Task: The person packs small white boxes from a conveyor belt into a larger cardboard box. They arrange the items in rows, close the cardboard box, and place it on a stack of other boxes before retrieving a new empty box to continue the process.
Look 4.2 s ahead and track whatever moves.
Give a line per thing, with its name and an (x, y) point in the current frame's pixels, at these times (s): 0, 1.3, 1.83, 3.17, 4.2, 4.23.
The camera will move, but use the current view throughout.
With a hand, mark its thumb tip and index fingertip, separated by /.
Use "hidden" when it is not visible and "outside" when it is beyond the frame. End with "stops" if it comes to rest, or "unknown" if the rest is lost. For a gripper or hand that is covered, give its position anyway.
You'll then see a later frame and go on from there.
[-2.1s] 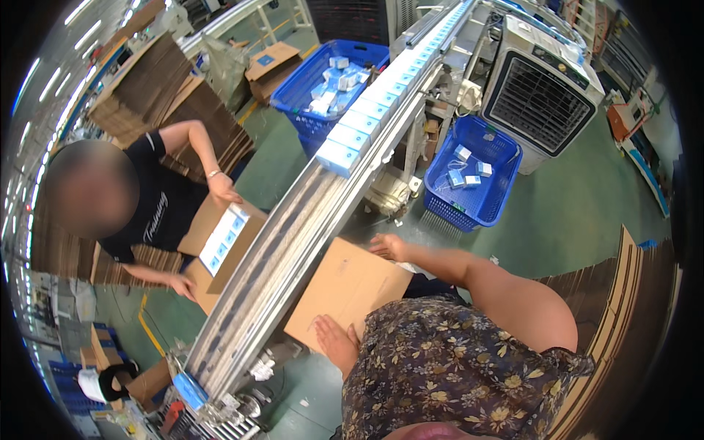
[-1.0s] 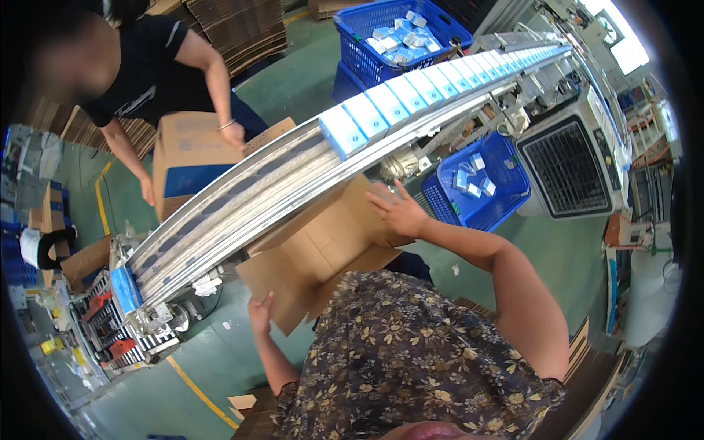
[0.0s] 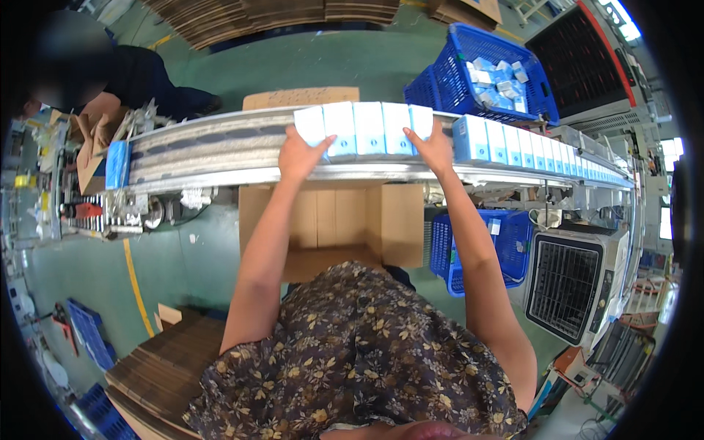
row of small white-and-blue boxes: (366, 130) (324, 244) stops
row of small white-and-blue boxes: (497, 143) (497, 143) (343, 141) (341, 216) (355, 207) (355, 207)
left hand: (334, 139)/(298, 135) (319, 211)/(324, 202) (300, 152)/(265, 141) (331, 208)/(324, 205) (353, 201)/(357, 194) (347, 187)/(349, 177)
right hand: (405, 132)/(428, 119) (478, 172)/(485, 161) (392, 145)/(426, 122) (352, 214)/(376, 207) (475, 161)/(485, 150) (469, 159)/(480, 146)

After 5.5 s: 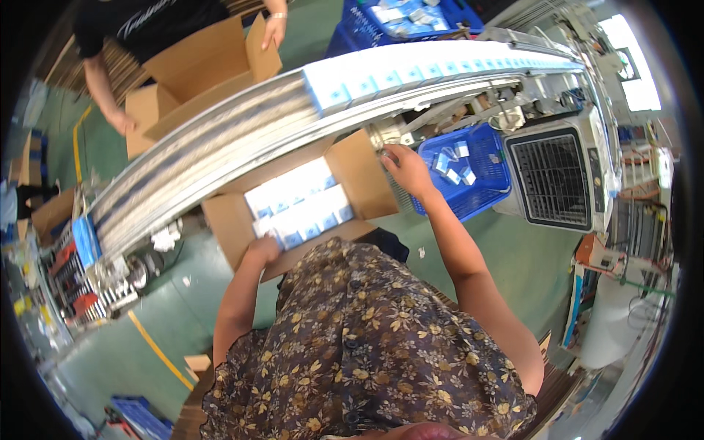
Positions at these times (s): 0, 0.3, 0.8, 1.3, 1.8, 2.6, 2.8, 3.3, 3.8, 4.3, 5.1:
row of small white-and-blue boxes: (376, 78) (376, 78) (285, 97) (286, 191) (292, 186) (290, 186) (290, 186) (290, 186) (290, 186) (290, 186) hidden
row of small white-and-blue boxes: hidden (420, 62) (420, 62) (420, 62) (420, 62) (308, 94) (261, 105) (308, 225) stops
row of small white-and-blue boxes: hidden hidden hidden hidden hidden (441, 53) (441, 53) (441, 53) (441, 53) (315, 82) (279, 190)
left hand: (283, 251)/(274, 246) (304, 205)/(302, 197) (251, 119)/(217, 126) (273, 239)/(233, 222) (281, 218)/(263, 198) (273, 113)/(242, 118) (221, 140)/(185, 144) (274, 259)/(267, 259) (333, 181)/(331, 171) (288, 111)/(253, 119) (253, 209)/(245, 213)
right hand: (384, 158)/(387, 146) (413, 82)/(420, 70) (330, 82)/(353, 59) (344, 206)/(355, 173) (313, 195)/(313, 174) (349, 78)/(366, 62) (320, 93)/(343, 61) (359, 216)/(357, 201) (445, 71)/(454, 64) (356, 78)/(373, 67) (320, 181)/(343, 155)

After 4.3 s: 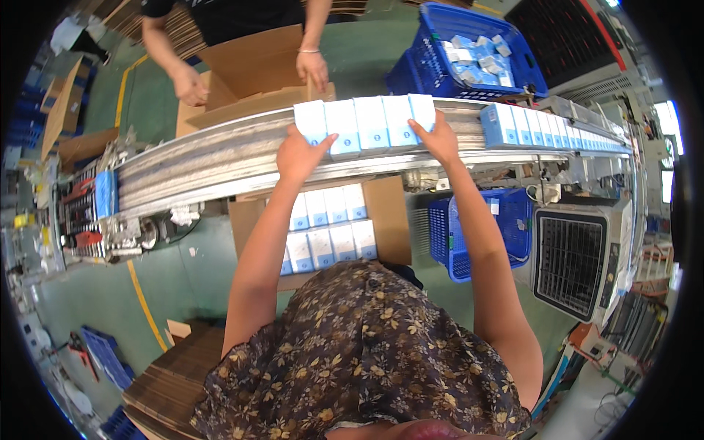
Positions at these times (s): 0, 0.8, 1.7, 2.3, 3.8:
brown cardboard box: (322, 230) (322, 230) (317, 227) (274, 254) (100, 211)
row of small white-and-blue boxes: (368, 123) (306, 209) (316, 209) hidden hidden
left hand: (335, 138)/(299, 134) (276, 216)/(268, 217) (290, 210)/(290, 183) (236, 255)/(215, 262) (94, 208)/(88, 201)
right hand: (411, 122)/(431, 113) (347, 210)/(377, 191) (357, 230)/(375, 199) (328, 235)/(329, 226) (114, 199)/(123, 198)

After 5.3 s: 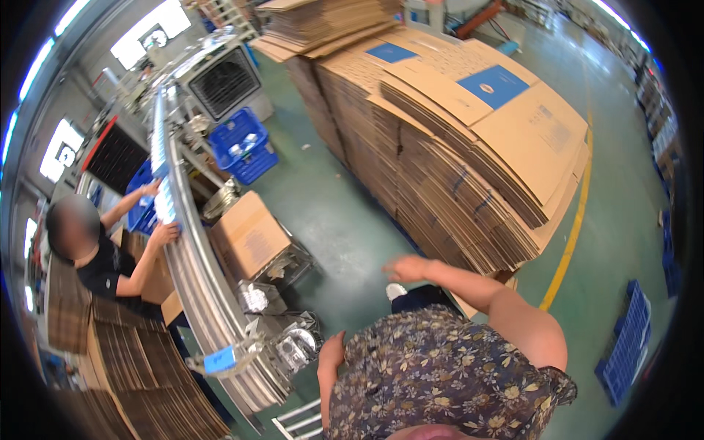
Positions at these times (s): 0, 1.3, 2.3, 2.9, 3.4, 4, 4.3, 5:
brown cardboard box: (495, 115) outside (213, 186) (207, 193) (208, 191) (249, 239) (234, 221) (236, 225)
left hand: (344, 343)/(345, 330) (257, 170)/(256, 167) (196, 201)/(193, 206) (203, 176)/(190, 168) (190, 175)/(186, 175) (255, 247)/(259, 261) (255, 246)/(257, 246) (254, 248)/(256, 260)
right hand: (393, 278)/(387, 269) outside (210, 145)/(210, 156) (201, 167)/(199, 170) (205, 158)/(202, 160) (235, 201)/(241, 200) (205, 176)/(210, 184) (223, 182)/(209, 188)

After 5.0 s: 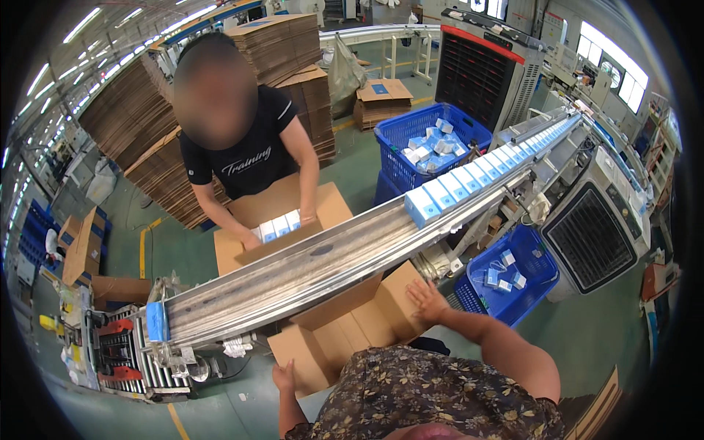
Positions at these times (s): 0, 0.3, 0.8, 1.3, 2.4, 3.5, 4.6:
brown cardboard box: (350, 327) (357, 322) stops
left hand: (292, 362)/(281, 358) (315, 351)/(295, 347) (318, 349)/(307, 337) (323, 355)/(301, 346) stops
right hand: (412, 316)/(408, 292) (401, 318)/(411, 292) (407, 315)/(413, 289) (407, 315)/(430, 292) stops

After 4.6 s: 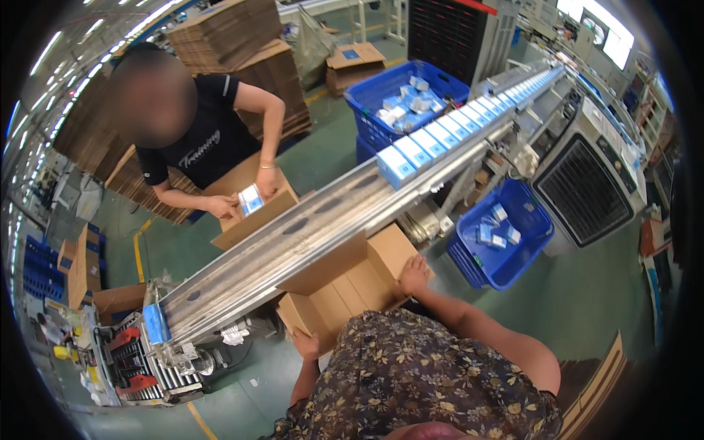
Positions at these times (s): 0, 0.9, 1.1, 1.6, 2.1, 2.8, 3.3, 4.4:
brown cardboard box: (347, 289) (335, 302) stops
row of small white-and-blue boxes: (425, 146) (360, 160) (321, 181) (282, 286) (351, 310) (339, 306) stops
row of small white-and-blue boxes: hidden (452, 136) (452, 136) (452, 136) (452, 136) (452, 136) (347, 209) (337, 299)
left hand: (314, 334)/(291, 326) (335, 221)/(321, 219) (324, 219)/(298, 228) (296, 327)/(247, 311) (326, 334)/(319, 333) (328, 236)/(328, 231) (314, 228)/(289, 239) (340, 347)/(338, 339)
right hand: (394, 282)/(413, 257) (405, 160)/(420, 147) (371, 186)/(386, 167) (366, 276)/(379, 245) (422, 244)/(423, 236) (417, 146)/(433, 133) (358, 192)/(376, 174) (381, 328)/(390, 320)

